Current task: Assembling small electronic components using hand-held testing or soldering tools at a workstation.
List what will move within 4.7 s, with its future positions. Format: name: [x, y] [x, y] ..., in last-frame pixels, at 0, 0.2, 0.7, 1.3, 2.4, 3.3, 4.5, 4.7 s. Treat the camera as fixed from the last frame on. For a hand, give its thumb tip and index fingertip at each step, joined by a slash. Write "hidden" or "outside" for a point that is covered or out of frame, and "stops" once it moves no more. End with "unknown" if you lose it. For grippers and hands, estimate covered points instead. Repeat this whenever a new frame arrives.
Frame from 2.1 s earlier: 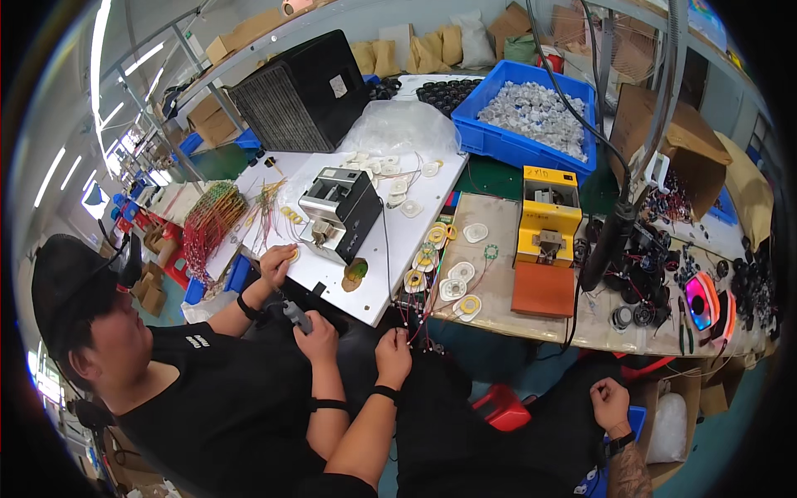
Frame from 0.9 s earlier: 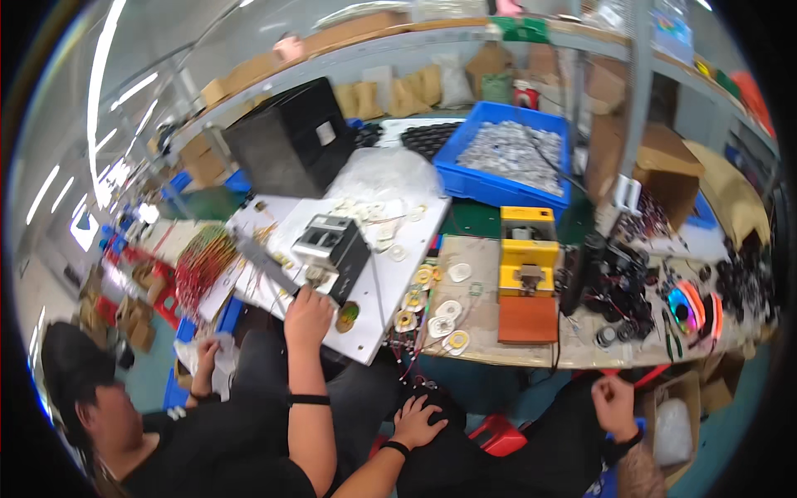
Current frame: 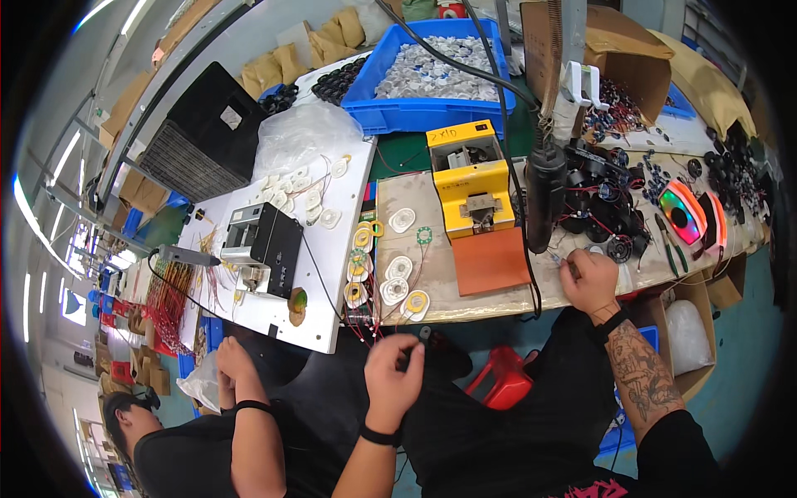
black electric screwdriver: [544, 199] [544, 199] [535, 195] [518, 169] [494, 160] [511, 176] [513, 205] [517, 191]
white and yellow round component: [415, 305] [415, 305] [423, 309] [424, 317] [482, 275] stops
left hand: [421, 350]/[416, 343] [419, 322]/[412, 311] [431, 324]/[423, 313] [433, 333]/[425, 321] [487, 293]/[484, 276] stops
right hand: [566, 263]/[573, 265] [568, 264]/[574, 266] [515, 225]/[540, 182] [485, 194]/[470, 165] [528, 167]/[478, 161] [558, 180]/[488, 173] [548, 219]/[490, 211] [567, 197]/[494, 194]

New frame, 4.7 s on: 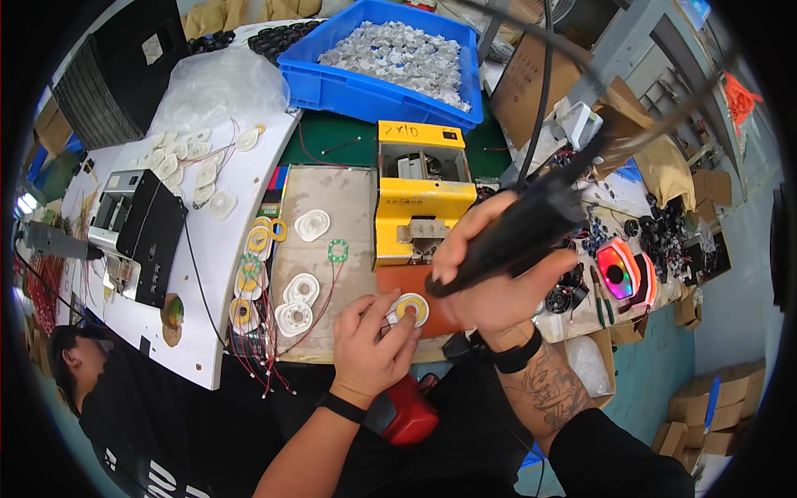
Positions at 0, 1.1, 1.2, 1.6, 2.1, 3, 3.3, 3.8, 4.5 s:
black electric screwdriver: [513, 239] [487, 258] [487, 259] [488, 262] [501, 284] [493, 286] [502, 268] [482, 262] [449, 265]
left hand: [409, 333]/[413, 313] [412, 329]/[398, 292] [411, 330]/[397, 293] [413, 331]/[397, 292] [407, 331]/[405, 294] [412, 327]/[412, 294] [412, 332]/[398, 293] stops
right hand: [589, 270]/[471, 230] [569, 291]/[439, 249] [568, 293]/[439, 248] [562, 299]/[439, 255] [589, 327]/[450, 271] [573, 324]/[457, 273] [590, 309]/[457, 255] [549, 306]/[436, 253] [502, 305]/[411, 248]

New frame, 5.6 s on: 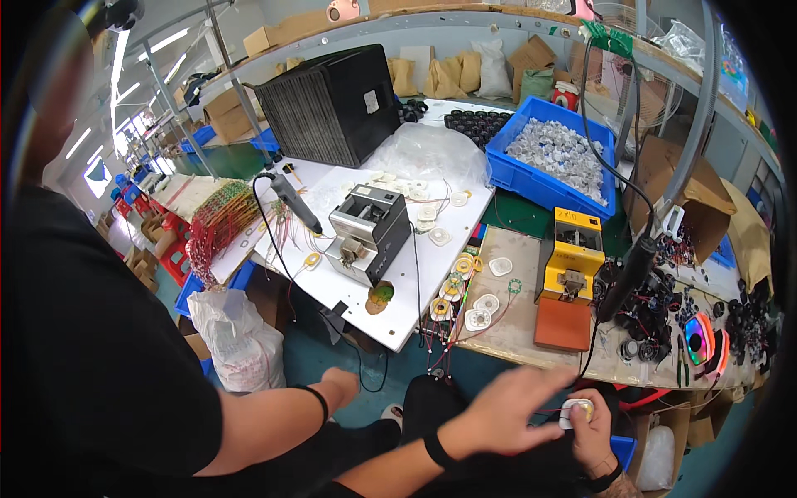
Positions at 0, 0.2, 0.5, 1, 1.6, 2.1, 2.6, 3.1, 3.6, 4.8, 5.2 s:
white and yellow round component: [577, 412] [593, 421] [593, 445] [589, 436] [592, 437] [662, 449] outside hidden hidden hidden hidden
left hand: [559, 425]/[573, 368] [479, 277]/[459, 245] [389, 228]/[379, 201] [392, 227]/[385, 199] [392, 230]/[384, 198] [386, 225]/[383, 196] [383, 230]/[381, 197] [384, 230]/[385, 189] [390, 228]/[395, 190] [390, 226]/[370, 194] [388, 224]/[376, 215]
right hand: [572, 406]/[571, 398] [590, 415]/[593, 408] [590, 437]/[595, 433] [586, 429]/[592, 425] [588, 431]/[593, 428] [670, 443]/[668, 437] outside outside [635, 474]/[633, 474] [623, 427]/[626, 435] [624, 427]/[626, 436]

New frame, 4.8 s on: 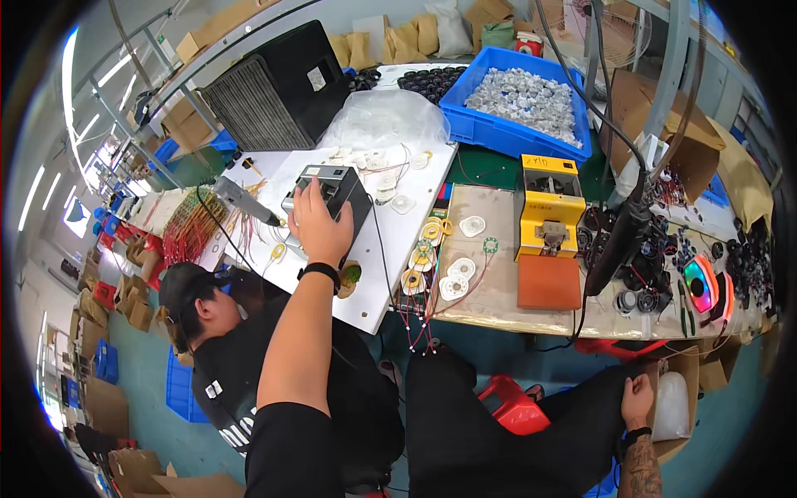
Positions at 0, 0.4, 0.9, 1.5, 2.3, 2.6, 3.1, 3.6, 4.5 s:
left hand: [346, 207]/[318, 178] [344, 206]/[329, 199] stops

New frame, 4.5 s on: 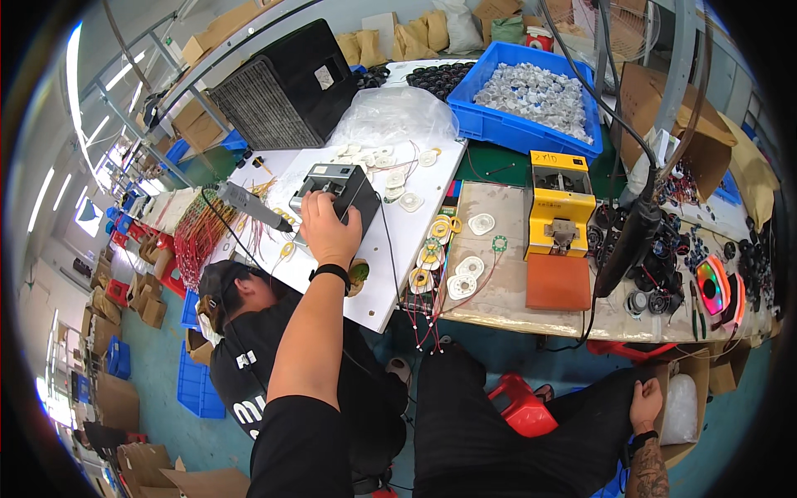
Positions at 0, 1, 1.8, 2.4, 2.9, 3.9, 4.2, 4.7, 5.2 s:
left hand: [348, 209]/[333, 199] [428, 350]/[412, 329] [475, 405]/[473, 390] [480, 403]/[472, 398] [500, 354]/[493, 353] [426, 346]/[426, 342] [418, 327]/[406, 318] [414, 327]/[408, 319] [396, 335]/[393, 329]
right hand: [640, 383]/[645, 393] [645, 385]/[649, 394] [508, 372]/[510, 358] [487, 336]/[480, 323] [503, 326]/[496, 311] [479, 316]/[459, 278] [486, 315]/[461, 276] [522, 307]/[491, 268] [517, 308]/[487, 271]

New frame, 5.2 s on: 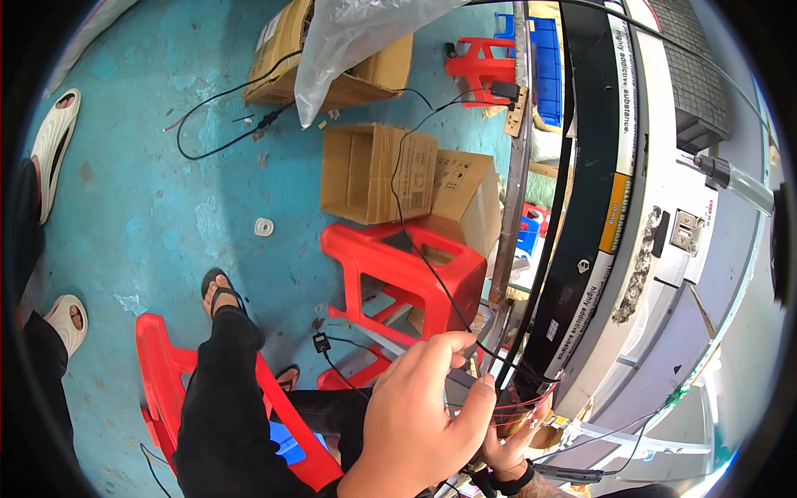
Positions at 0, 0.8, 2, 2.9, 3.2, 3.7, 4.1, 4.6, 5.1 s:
left hand: [482, 376]/[468, 341] [447, 371]/[437, 312] [586, 270]/[639, 201] [573, 274]/[635, 203] unknown
right hand: [483, 420]/[540, 395] [470, 419]/[525, 383] [599, 189]/[584, 182] [598, 197]/[589, 196] [590, 192]/[579, 188] [597, 194]/[588, 200] [595, 193]/[588, 202] [605, 190]/[584, 195] [664, 263]/[671, 244]

